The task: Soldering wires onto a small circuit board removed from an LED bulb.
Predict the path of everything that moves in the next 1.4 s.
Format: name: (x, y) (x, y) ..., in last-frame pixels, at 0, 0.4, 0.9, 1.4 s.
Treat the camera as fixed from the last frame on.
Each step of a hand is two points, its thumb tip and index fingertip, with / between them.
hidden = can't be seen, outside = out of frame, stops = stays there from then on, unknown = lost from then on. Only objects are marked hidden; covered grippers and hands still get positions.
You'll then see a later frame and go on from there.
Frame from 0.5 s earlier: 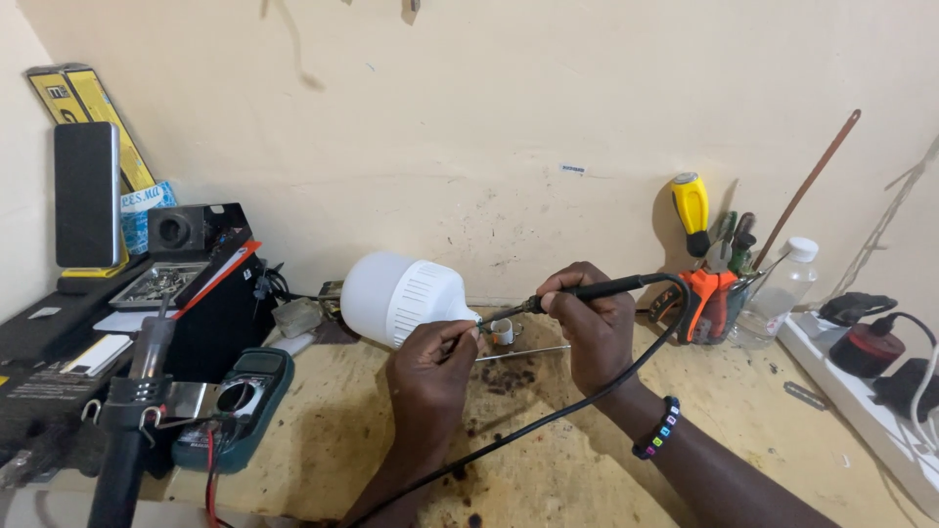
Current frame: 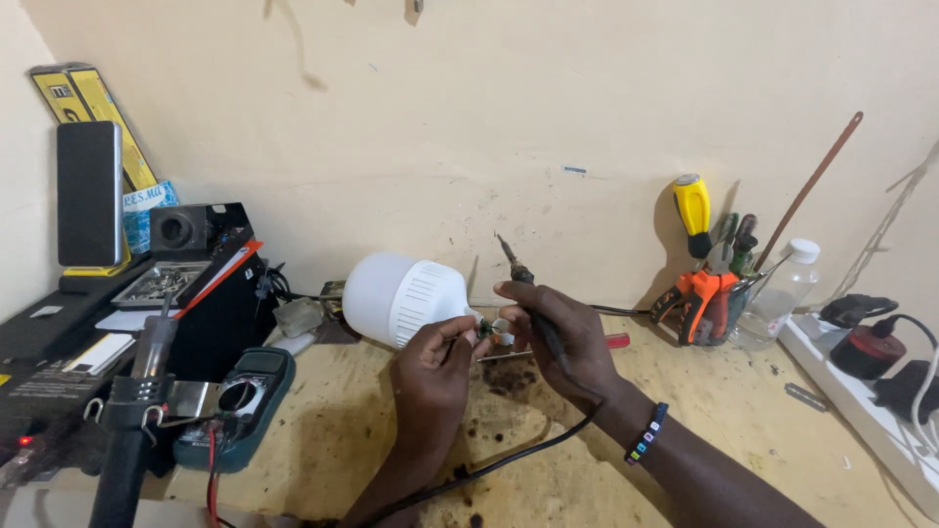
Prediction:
black soldering iron: (534, 301) (515, 305) stops
right hand: (512, 312)/(500, 291) (482, 342)/(485, 297) (505, 330)/(494, 294) (477, 340)/(488, 297)

